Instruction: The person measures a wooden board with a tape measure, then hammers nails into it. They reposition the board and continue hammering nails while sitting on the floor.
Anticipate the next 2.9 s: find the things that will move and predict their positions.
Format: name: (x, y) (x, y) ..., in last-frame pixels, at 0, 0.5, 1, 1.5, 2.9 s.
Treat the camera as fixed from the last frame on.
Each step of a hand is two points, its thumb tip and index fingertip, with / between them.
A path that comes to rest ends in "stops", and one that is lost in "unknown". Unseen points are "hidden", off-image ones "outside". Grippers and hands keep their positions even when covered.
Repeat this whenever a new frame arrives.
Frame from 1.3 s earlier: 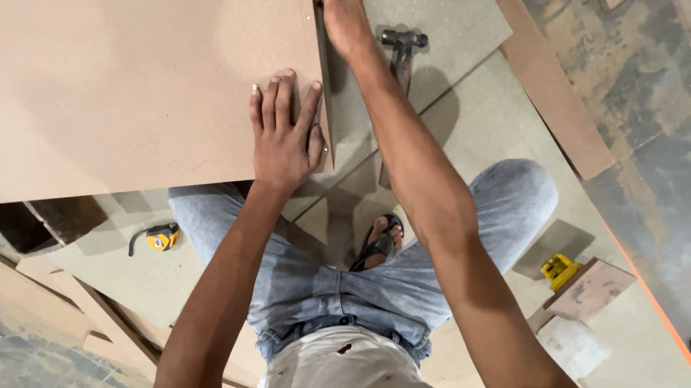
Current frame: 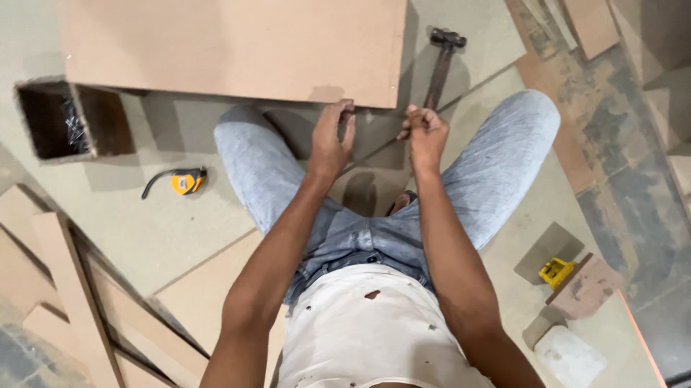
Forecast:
large wooden board panel: (232, 48) (232, 66) (229, 69) (245, 70) (286, 71)
left hand: (351, 117)/(348, 101) (330, 94)/(340, 107) (331, 92)/(339, 105) (333, 93)/(341, 108) (364, 92)/(348, 68)
right hand: (413, 108)/(407, 116) (398, 123)/(397, 103) (396, 123)/(395, 104) (392, 134)/(397, 105) (390, 113)/(393, 105)

